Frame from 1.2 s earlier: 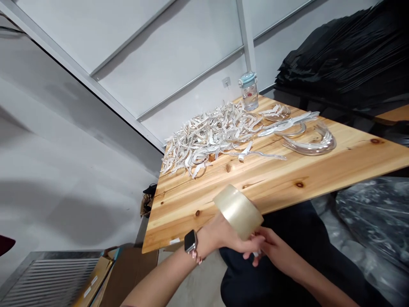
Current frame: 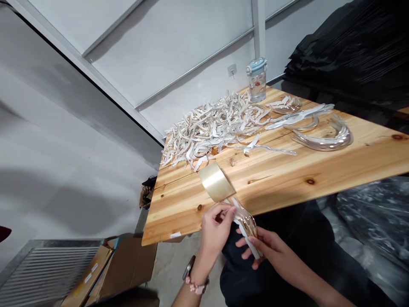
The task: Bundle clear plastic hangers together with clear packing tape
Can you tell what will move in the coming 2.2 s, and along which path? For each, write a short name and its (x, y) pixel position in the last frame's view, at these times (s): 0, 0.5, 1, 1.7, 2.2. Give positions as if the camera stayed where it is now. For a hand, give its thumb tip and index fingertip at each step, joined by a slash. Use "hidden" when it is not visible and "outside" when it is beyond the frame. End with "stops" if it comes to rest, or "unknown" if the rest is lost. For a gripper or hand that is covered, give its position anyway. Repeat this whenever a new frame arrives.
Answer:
roll of clear packing tape: (217, 182) (217, 182) (217, 182) (217, 182) (235, 202)
bundle of clear plastic hangers: (247, 227) (247, 226) (248, 227) (246, 227) (252, 235)
left hand: (235, 209)/(236, 212) (233, 213)/(232, 208) (239, 228)/(237, 217) (217, 181)/(198, 161) (248, 218)/(236, 181)

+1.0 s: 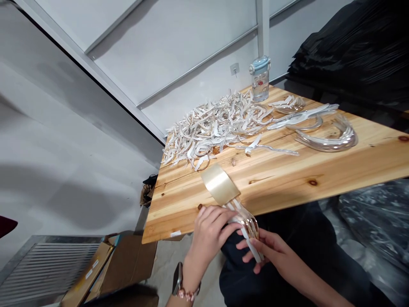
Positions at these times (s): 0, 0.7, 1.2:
roll of clear packing tape: (220, 183) (220, 183) (235, 202)
bundle of clear plastic hangers: (249, 227) (246, 227) (252, 236)
left hand: (240, 228)/(238, 217) (218, 181)/(199, 160) (248, 218)/(237, 181)

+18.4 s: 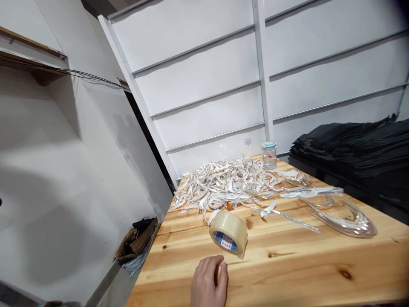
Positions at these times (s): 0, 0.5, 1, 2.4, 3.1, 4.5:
left hand: (223, 266)/(223, 262) (221, 266)/(223, 262) (224, 267)/(225, 264) (210, 170)/(214, 170) (212, 172)/(211, 172) (213, 182)/(215, 179)

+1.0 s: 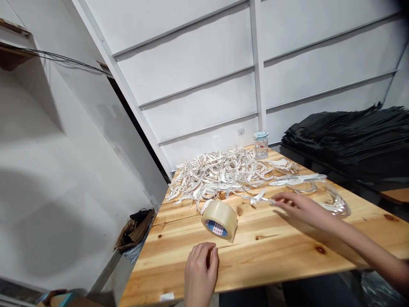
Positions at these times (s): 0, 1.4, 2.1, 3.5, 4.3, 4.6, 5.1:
small bunch of clear plastic hangers: hidden hidden hidden (246, 143) (239, 136) (238, 149) (242, 150)
single clear plastic hanger: hidden hidden hidden hidden (234, 176) (253, 223) (268, 221)
left hand: (216, 251)/(217, 248) (201, 162)/(205, 162) (205, 164)/(204, 163) (206, 173)/(209, 171) (209, 155)/(215, 163) (252, 206)/(247, 202) (266, 240)/(274, 235)
right hand: (278, 209)/(274, 210) (235, 171)/(234, 172) (221, 169)/(227, 147) (235, 141)/(229, 142) (233, 144)/(227, 147) (229, 150)/(225, 153) (231, 141)/(224, 149)

